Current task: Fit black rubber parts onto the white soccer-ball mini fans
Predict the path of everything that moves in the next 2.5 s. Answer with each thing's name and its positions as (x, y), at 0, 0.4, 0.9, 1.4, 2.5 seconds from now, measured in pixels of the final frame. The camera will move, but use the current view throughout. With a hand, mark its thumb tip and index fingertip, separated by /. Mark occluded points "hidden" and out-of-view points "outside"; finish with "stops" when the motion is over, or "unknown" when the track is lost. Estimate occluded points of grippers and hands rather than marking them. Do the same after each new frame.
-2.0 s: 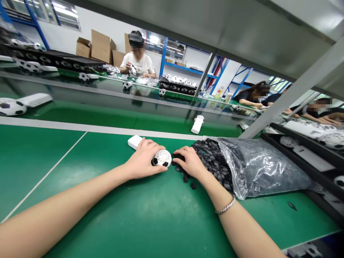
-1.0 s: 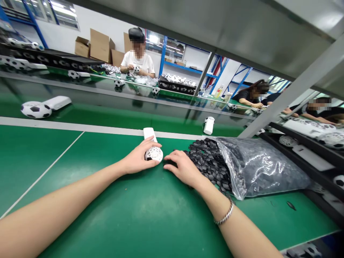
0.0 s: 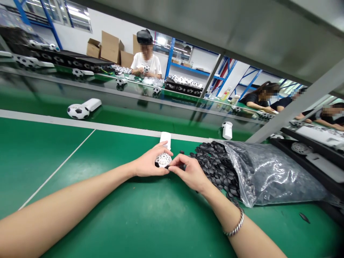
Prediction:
black rubber patch: (168, 167) (169, 167) (161, 163) hidden hidden
black rubber patch: hidden hidden hidden (180, 165) (175, 159)
left hand: (167, 171)/(173, 157) (166, 170)/(174, 159) (161, 168)/(171, 153) (166, 167)/(169, 150) (164, 166)/(170, 151)
right hand: (171, 167)/(170, 168) (174, 158)/(175, 158) (186, 159)/(184, 160) (186, 166)/(180, 166) (176, 161)/(172, 156)

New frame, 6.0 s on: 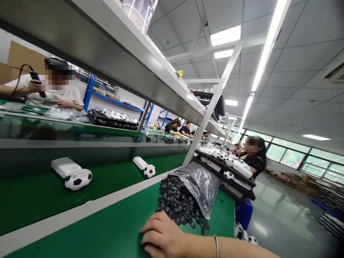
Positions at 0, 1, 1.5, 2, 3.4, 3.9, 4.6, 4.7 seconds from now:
white soccer-ball mini fan: hidden hidden hidden (134, 244) (142, 235) (143, 233) stops
black rubber patch: hidden hidden hidden hidden (159, 240) (152, 240) stops
right hand: (145, 251)/(143, 242) (153, 229)/(154, 212) (166, 210)/(165, 208) (163, 213)/(159, 210) (164, 236)/(160, 237) (157, 236)/(156, 237) (157, 230)/(155, 215) (159, 217)/(157, 208)

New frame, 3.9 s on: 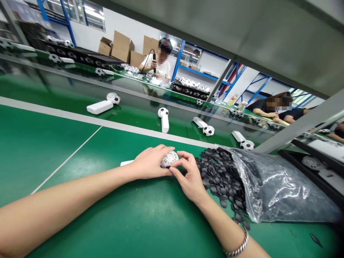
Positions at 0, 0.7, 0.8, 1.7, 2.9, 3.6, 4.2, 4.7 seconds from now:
black rubber patch: (168, 167) (170, 167) (170, 168) (163, 159) hidden hidden hidden hidden
black rubber patch: hidden hidden hidden (189, 159) (172, 168) (169, 168) (163, 166) (162, 165)
left hand: (174, 171)/(176, 149) (173, 169)/(177, 153) (170, 170)/(177, 153) (162, 165)/(177, 150) (173, 173)/(177, 154) (175, 177)/(179, 156) (173, 176)/(180, 160) (171, 175)/(179, 160)
right hand: (173, 168)/(172, 168) (175, 166)/(178, 156) (182, 161)/(183, 155) (192, 161)/(190, 158) (175, 169)/(176, 157) (190, 171)/(188, 170) (192, 171)/(190, 171) (184, 169)/(181, 164)

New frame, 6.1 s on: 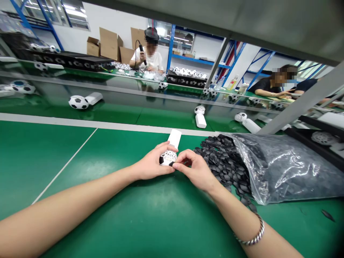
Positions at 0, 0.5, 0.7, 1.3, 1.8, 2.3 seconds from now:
black rubber patch: (171, 164) (168, 160) (161, 157) hidden hidden hidden
black rubber patch: hidden hidden hidden hidden (177, 162) (170, 167)
left hand: (172, 170)/(178, 153) (170, 168)/(175, 149) (166, 165)/(174, 148) (167, 169)/(173, 152) (165, 169)/(175, 155) (168, 170)/(176, 156)
right hand: (174, 164)/(178, 164) (193, 153)/(194, 150) (195, 155)/(193, 154) (188, 160)/(187, 161) (181, 163)/(177, 162) (174, 167)/(172, 168)

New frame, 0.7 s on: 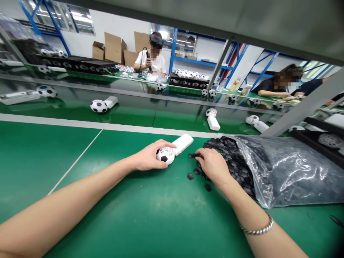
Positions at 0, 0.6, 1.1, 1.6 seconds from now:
white soccer-ball mini fan: (172, 150) (175, 158) stops
black rubber patch: hidden hidden (180, 164) (173, 169)
left hand: (169, 167)/(177, 150) (170, 171)/(176, 154) (168, 171)/(178, 157) (171, 172)/(179, 157)
right hand: (198, 157)/(196, 156) (191, 162)/(190, 163) (184, 165)/(180, 164) (177, 169)/(175, 170)

